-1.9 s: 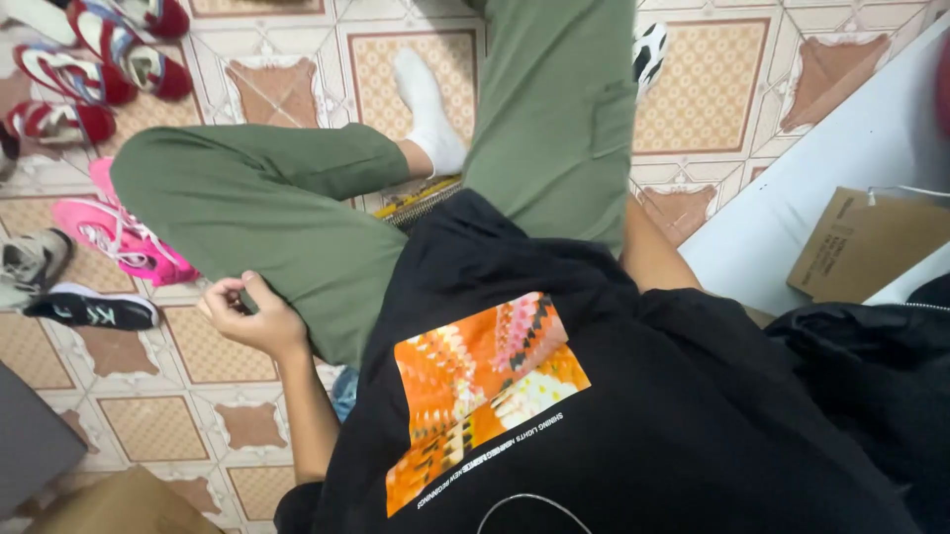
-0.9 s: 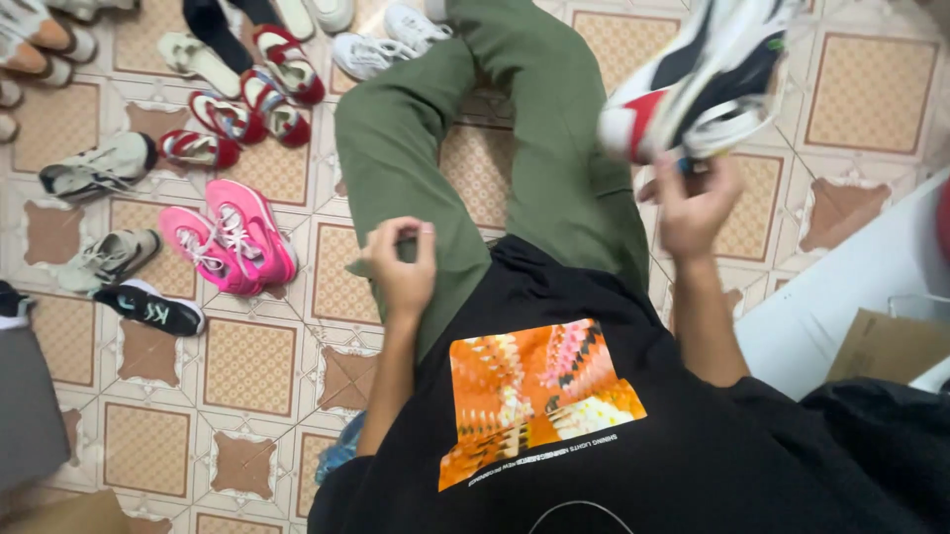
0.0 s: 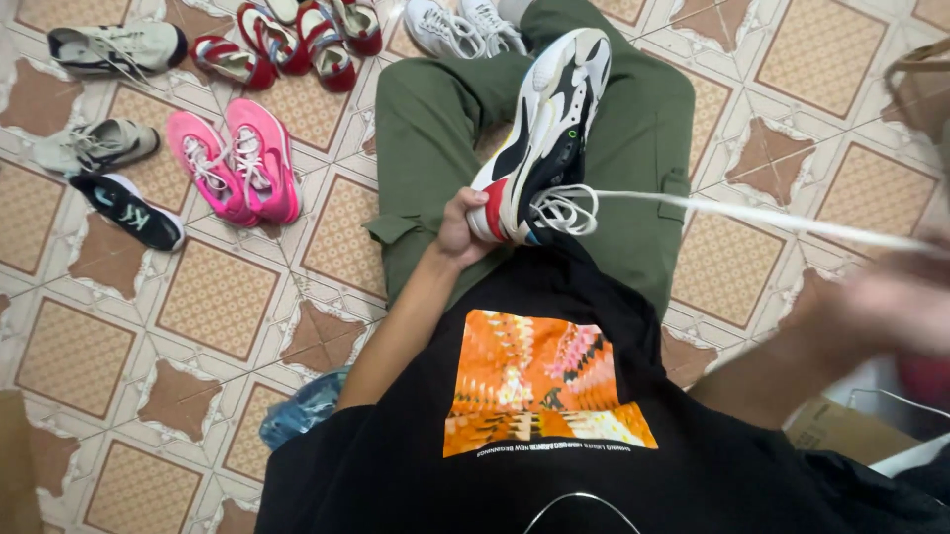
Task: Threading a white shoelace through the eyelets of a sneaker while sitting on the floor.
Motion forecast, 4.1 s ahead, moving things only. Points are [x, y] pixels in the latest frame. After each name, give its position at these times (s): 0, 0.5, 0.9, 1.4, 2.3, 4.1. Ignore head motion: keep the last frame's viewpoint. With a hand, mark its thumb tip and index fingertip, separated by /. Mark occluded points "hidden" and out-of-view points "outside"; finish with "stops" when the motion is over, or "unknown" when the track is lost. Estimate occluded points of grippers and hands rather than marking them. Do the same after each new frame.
white and black sneaker with red heel: [543, 136] [543, 144] [542, 149] [585, 261] stops
white shoelace: [668, 202] [623, 223] [593, 237] [815, 252] [715, 227] [635, 247]
left hand: [485, 196]/[524, 184] [483, 177]/[517, 186] [485, 185]/[520, 191] [503, 230]/[530, 254] [550, 192]/[561, 173] [259, 112]/[259, 105]

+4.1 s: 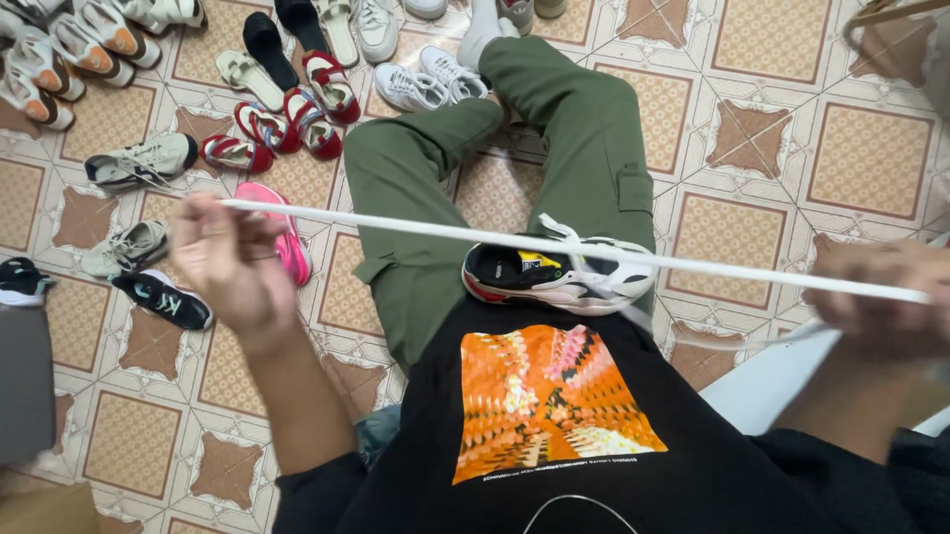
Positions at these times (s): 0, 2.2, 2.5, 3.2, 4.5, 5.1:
white shoelace: [564, 248] hidden [422, 287] [557, 305] [537, 300] [547, 296]
right hand: [904, 300]/[882, 324] [736, 282]/[736, 289] [726, 180]/[711, 186] [587, 327]/[584, 327] [596, 256]/[607, 268] [601, 259]/[606, 269]

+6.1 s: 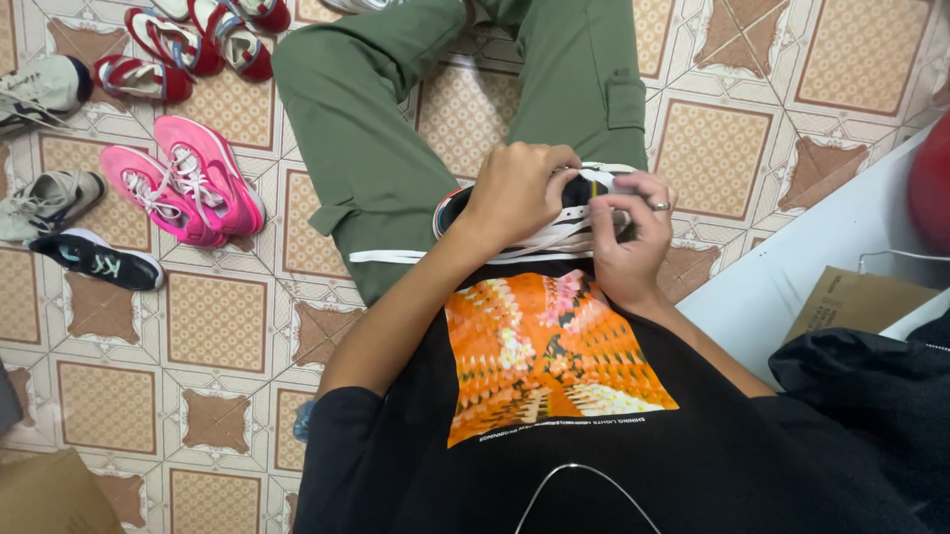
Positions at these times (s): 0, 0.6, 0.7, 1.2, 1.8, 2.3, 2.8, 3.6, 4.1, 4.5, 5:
white and black sneaker with red heel: [546, 220] [525, 177] [520, 178] [510, 181] [509, 181] [515, 175] [519, 188] [519, 188] [517, 174] [516, 174] [506, 191]
white shoelace: [542, 240] [538, 254] [530, 252] [532, 248] [531, 244] [506, 242] [503, 256] [516, 245] [531, 234] [533, 228] [493, 111]
left hand: [568, 174]/[571, 170] [517, 139]/[517, 136] [508, 138]/[510, 135] [497, 138]/[499, 127] [496, 135]/[497, 124] [509, 141]/[504, 141] [514, 149]/[510, 134] [514, 152]/[512, 137] [504, 119]/[511, 120] [493, 111]/[498, 123] [431, 37]/[448, 53]
right hand: [589, 197]/[592, 203] [558, 167]/[556, 168] [537, 153]/[538, 153] [516, 139]/[519, 143] [507, 137]/[511, 141] [508, 132]/[517, 141] [521, 136]/[522, 142] [525, 137]/[531, 133] [523, 125]/[533, 123] [523, 125]/[537, 131] [515, 137]/[524, 145]

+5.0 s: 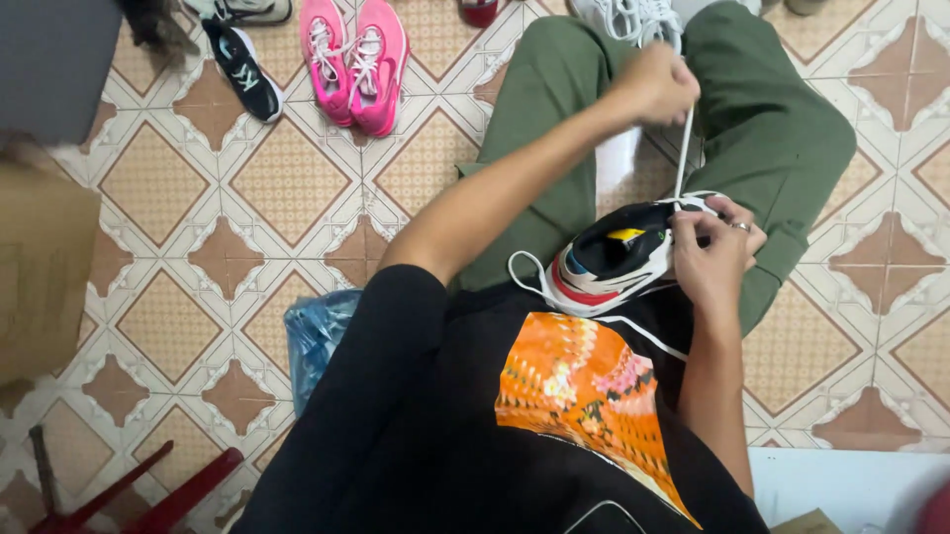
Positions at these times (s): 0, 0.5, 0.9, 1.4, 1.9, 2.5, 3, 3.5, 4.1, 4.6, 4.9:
white and black sneaker with red heel: [631, 252] [630, 254] [641, 252] [647, 244] [648, 245] [642, 242] stops
white shoelace: [678, 185] [658, 183] [662, 217] [647, 273] stops
left hand: [683, 92]/[684, 114] outside/[589, 2] [328, 51]/[323, 59] [254, 148]/[227, 138] [258, 147]/[225, 134] [262, 132]/[217, 114] [256, 127]/[211, 109] [248, 123]/[220, 110] [250, 133]/[253, 140] stops
right hand: [681, 218]/[678, 230] [681, 227]/[680, 238] [687, 223]/[684, 229] [690, 209]/[688, 216] [692, 210]/[690, 217] [687, 206]/[686, 216] [685, 205]/[685, 215] [683, 203]/[681, 215] [685, 199]/[684, 210] stops

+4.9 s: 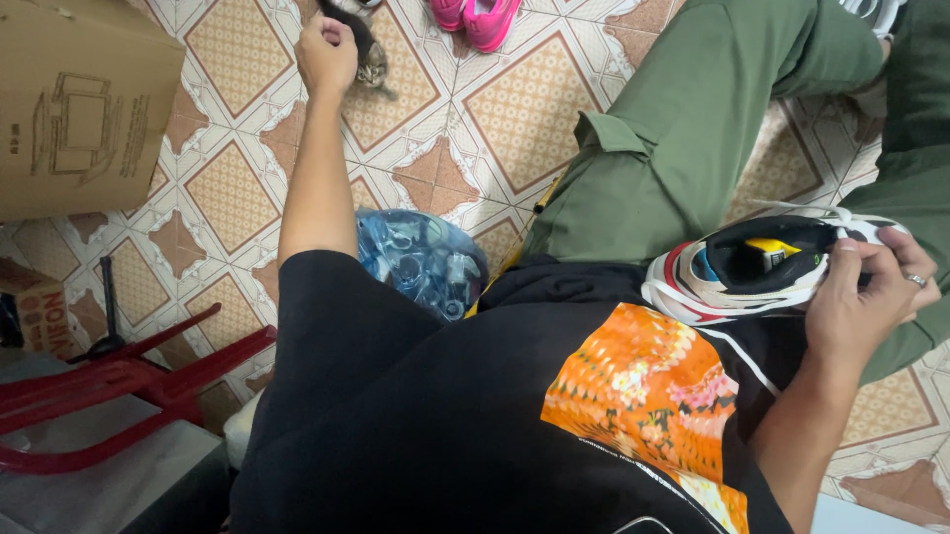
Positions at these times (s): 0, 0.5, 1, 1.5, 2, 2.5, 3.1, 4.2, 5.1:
white and black sneaker with red heel: [767, 267] [777, 264] [782, 262] [783, 261] [789, 259] [788, 257] [786, 256] stops
left hand: [341, 30]/[343, 37] [344, 33]/[342, 28] [344, 27]/[329, 23] [343, 27]/[332, 21] [344, 31]/[339, 31] [340, 35]/[338, 34] [343, 41]/[346, 40] [339, 44]/[342, 43] [347, 43]/[349, 39]
right hand: [847, 243]/[840, 251] [857, 239]/[852, 244] [867, 235]/[862, 245] [867, 238]/[862, 246] [883, 236]/[871, 237] [887, 233]/[876, 234] [886, 232]/[875, 230] [882, 234]/[872, 233] [878, 236]/[866, 235]

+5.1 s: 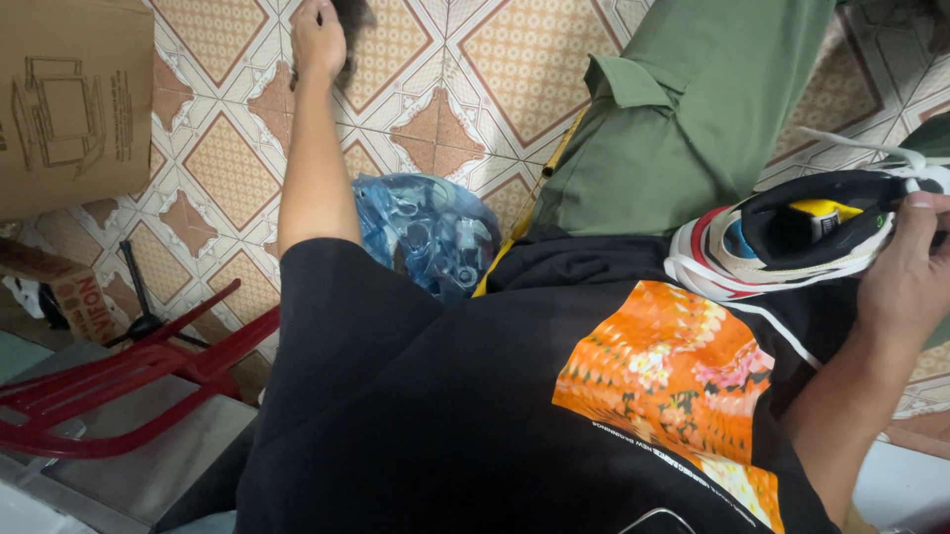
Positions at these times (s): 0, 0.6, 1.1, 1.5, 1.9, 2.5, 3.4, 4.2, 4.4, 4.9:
white and black sneaker with red heel: [807, 230] [802, 240] [805, 243] [808, 238] [800, 232] [769, 225] [843, 191] [802, 236] [810, 233] [818, 219]
white shoelace: [787, 280] [786, 285] [802, 288] [803, 287] [786, 280] [753, 268] [788, 235] [761, 275] [763, 277] [761, 265]
left hand: [324, 3]/outside [798, 193]/[813, 193] [805, 179]/[819, 189] [813, 178]/[831, 184] [807, 172]/[819, 178] [780, 158]/[793, 163] [817, 114]/[819, 110] [844, 110]/[826, 104] [840, 105]/[811, 108] [844, 117]/[813, 107]
right hand: [925, 204]/[911, 202] [912, 212]/[896, 204] [912, 228]/[891, 224] [922, 222]/[905, 218] [902, 214]/[893, 222] [866, 201]/[866, 213] outside outside outside outside

